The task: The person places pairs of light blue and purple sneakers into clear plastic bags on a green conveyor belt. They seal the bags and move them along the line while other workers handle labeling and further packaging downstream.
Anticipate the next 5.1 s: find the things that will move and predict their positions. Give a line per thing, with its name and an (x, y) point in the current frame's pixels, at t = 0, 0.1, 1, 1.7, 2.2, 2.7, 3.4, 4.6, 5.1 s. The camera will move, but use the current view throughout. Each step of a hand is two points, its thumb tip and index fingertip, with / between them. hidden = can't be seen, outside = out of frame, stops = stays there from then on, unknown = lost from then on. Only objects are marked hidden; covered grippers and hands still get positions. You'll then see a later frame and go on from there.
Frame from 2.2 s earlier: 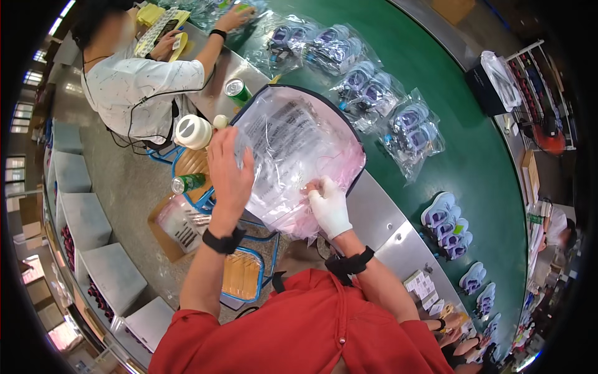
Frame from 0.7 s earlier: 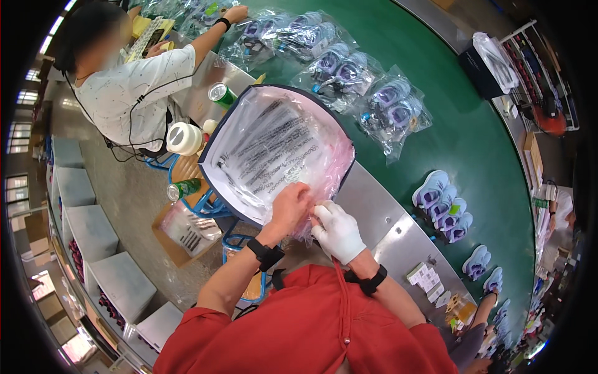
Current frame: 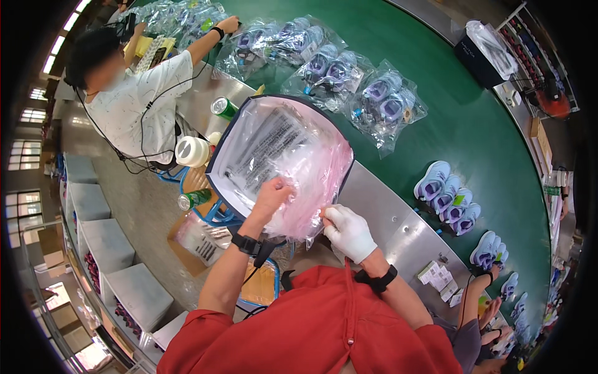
bunch of clear plastic bags: (297, 182) (296, 185) (295, 188) (253, 176) (457, 217) (482, 226) (453, 146) (486, 197) (466, 249)
pair of blue and purple sneakers: (435, 184) (435, 184) (435, 184) (435, 184) (435, 184) (435, 184) (435, 184) (461, 222) (460, 229)
clear plastic bag: hidden hidden hidden hidden hidden (486, 237) (472, 181) (473, 214) (473, 245)
left hand: (292, 189)/(292, 190) (283, 186)/(284, 188) (276, 194)/(280, 190) (231, 151)/(244, 140) (481, 192)/(481, 185) (469, 268)/(470, 264) (452, 138)/(447, 139) (490, 210)/(486, 206) (451, 277)/(454, 274)
right hand: (330, 222)/(328, 217) (331, 222)/(329, 216) (325, 215)/(328, 210) (346, 220)/(345, 209) (470, 232)/(464, 235) (436, 231)/(442, 224) (455, 209)/(460, 204) (431, 252)/(442, 242) (442, 237)/(452, 227)

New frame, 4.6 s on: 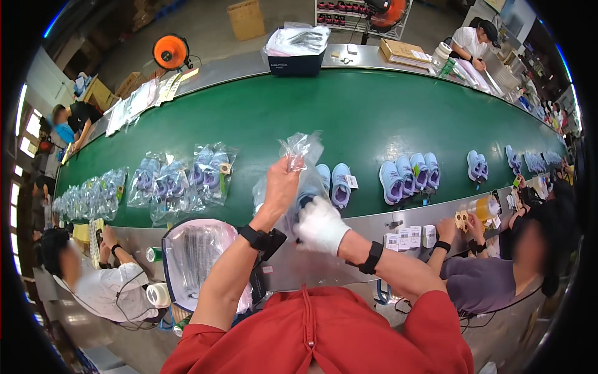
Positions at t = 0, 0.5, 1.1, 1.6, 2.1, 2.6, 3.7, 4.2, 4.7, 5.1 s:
bunch of clear plastic bags: (294, 168) (318, 218) (289, 164) (261, 193) (305, 211) (339, 228) (254, 177) (290, 171) (350, 227) (347, 226)
pair of blue and purple sneakers: (301, 204) (313, 207) (270, 163) (243, 158) stops
pair of blue and purple sneakers: (332, 184) (332, 184) (332, 184) (332, 184) (332, 184) (332, 184) (308, 189) (326, 203) (305, 227) (327, 207)
clear plastic bag: (290, 192) (314, 211) (275, 163) (242, 159) stops
clear plastic bag: hidden hidden hidden hidden (309, 225) (332, 228) (266, 195) (293, 191) (322, 226) (337, 214)
left hand: (309, 171)/(307, 172) (331, 249)/(331, 244) (294, 195)/(285, 193) (257, 173)/(263, 173) (291, 176)/(292, 177) (330, 261)/(326, 264) (239, 176)/(242, 182) (288, 166)/(290, 169) (360, 226)/(356, 224) (351, 256)/(354, 252)
right hand: (300, 245)/(308, 229) (304, 227)/(310, 211) (268, 194)/(269, 193) (271, 203)/(272, 210) (339, 203)/(345, 192) (311, 213)/(309, 208) (301, 215)/(307, 207) (351, 213)/(343, 209) (314, 269)/(314, 259) (313, 232)/(317, 225)

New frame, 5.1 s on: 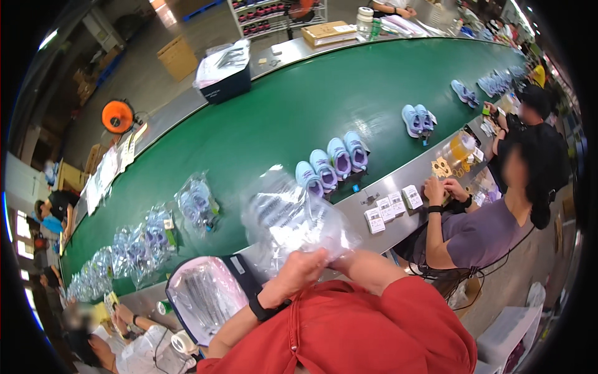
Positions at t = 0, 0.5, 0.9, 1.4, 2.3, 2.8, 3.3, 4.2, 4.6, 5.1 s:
bunch of clear plastic bags: (299, 229) (235, 213) (260, 215) (269, 221) (228, 209) (244, 212) (279, 192) (243, 194) (217, 193) (260, 233)
pair of blue and purple sneakers: (285, 215) (238, 188) (229, 190) stops
pair of blue and purple sneakers: (316, 174) (316, 174) (316, 174) (316, 174) (296, 183) (283, 174) (288, 214) (253, 191) (239, 181) (213, 200)
clear plastic bag: (292, 220) (240, 190) (230, 189) stops
clear plastic bag: hidden hidden hidden (268, 227) (242, 233) (252, 230) (272, 204) (251, 187) (235, 184) (214, 199)
left hand: (314, 256)/(316, 252) (232, 205)/(233, 206) (242, 196)/(249, 198) (255, 205)/(260, 214) (208, 213)/(211, 219) (219, 200)/(224, 202) (278, 192)/(276, 200) (256, 194)/(255, 191) (219, 187)/(219, 188) (245, 210)/(251, 209)
right hand: (280, 244)/(284, 235) (243, 229)/(249, 221) (264, 221)/(267, 232) (273, 233)/(271, 224) (288, 219)/(295, 204) (293, 175)/(293, 183) (289, 253)/(291, 242) (258, 219)/(258, 207) (232, 201)/(233, 188) (263, 236)/(265, 238)

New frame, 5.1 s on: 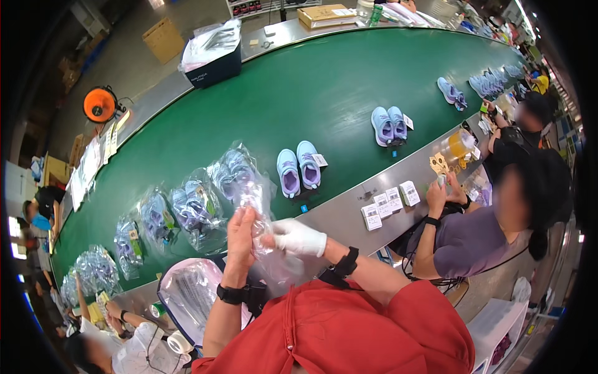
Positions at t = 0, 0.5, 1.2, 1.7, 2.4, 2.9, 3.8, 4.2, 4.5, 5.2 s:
bunch of clear plastic bags: (264, 234) (275, 200) (215, 217) (219, 223) (244, 206) (286, 197) (299, 209) (297, 226) (294, 204) (251, 220)
pair of blue and purple sneakers: (299, 168) (299, 168) (299, 168) (270, 185) (278, 225) (284, 252) (299, 229) (301, 215) (291, 226) (245, 167)
clear plastic bag: hidden (282, 205) (231, 234) (230, 232) (254, 229) (269, 233) (300, 209) (299, 221) (293, 217) (246, 166)
left hand: (247, 209)/(253, 209) (295, 226)/(298, 225) (201, 220)/(206, 224) (204, 227)/(207, 231) (236, 192)/(240, 196) (308, 196)/(300, 201) (330, 244)/(329, 242) (339, 255)/(350, 246) (319, 201)/(321, 199) (250, 200)/(254, 202)
right hand: (268, 238)/(268, 238) (283, 238)/(280, 228) (261, 247)/(254, 241) (264, 217)/(268, 209) (306, 236)/(310, 221) (297, 278)/(296, 273) (293, 257)/(288, 250) (301, 242)/(293, 233) (282, 249)/(279, 245) (272, 220)/(275, 217)

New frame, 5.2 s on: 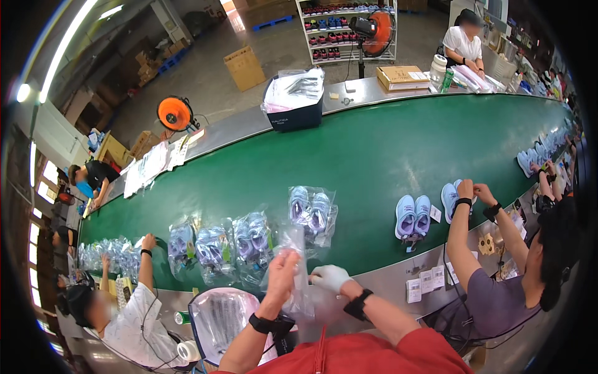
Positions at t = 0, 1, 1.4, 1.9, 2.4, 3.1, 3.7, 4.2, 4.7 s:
bunch of clear plastic bags: (294, 271) (352, 283) (311, 262) (333, 258) (317, 265) (370, 273) (338, 265) (324, 249) (334, 282)
pair of blue and purple sneakers: (413, 216) (413, 216) (413, 216) (397, 219) (378, 247) (362, 270) (331, 246) (324, 214) (327, 231)
clear plastic bag: hidden (355, 283) (317, 275) (339, 273) (325, 272) (368, 265) (336, 249) (329, 222) (329, 234)
left hand: (298, 253)/(302, 256) (363, 338)/(358, 341) (296, 258)/(295, 265) (320, 254)/(319, 263) (311, 244)/(312, 244) (371, 302)/(366, 301) (336, 283)/(335, 285) (338, 265)/(333, 266) (325, 252)/(330, 256)
right hand: (314, 274)/(317, 271) (337, 280)/(336, 273) (317, 299)/(314, 291) (373, 250)/(383, 239) (402, 245)/(388, 253) (329, 311)/(328, 304) (326, 281)/(330, 264) (316, 256)/(316, 249) (342, 271)/(337, 273)

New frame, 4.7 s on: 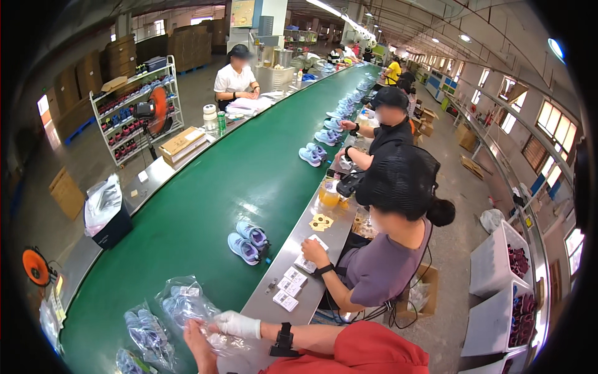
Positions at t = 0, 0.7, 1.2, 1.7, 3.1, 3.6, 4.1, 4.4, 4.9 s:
bunch of clear plastic bags: (217, 338) (249, 348) (201, 319) (238, 302) (199, 338) (213, 347) (214, 321) (221, 351) (220, 341)
pair of blue and purple sneakers: (248, 242) (248, 242) (248, 242) (239, 253) (231, 364) (222, 324) (188, 294) stops
clear plastic bag: hidden (250, 346) (214, 323) (240, 301) (205, 356) (219, 328) (197, 300) (188, 299) (188, 299)
left hand: (189, 322)/(195, 323) (278, 359)/(280, 354) (183, 313)/(184, 314) (239, 315)/(240, 314) (208, 316)/(207, 318) (227, 345)/(225, 343) (245, 326)/(239, 324) (203, 337)/(202, 332) (192, 341)/(195, 339)
right hand: (212, 327)/(213, 331) (221, 327)/(212, 320) (221, 319)/(217, 316) (248, 277)/(246, 266) outside (229, 339)/(235, 334) (198, 315)/(200, 306) (220, 340)/(219, 336) (233, 323)/(239, 323)

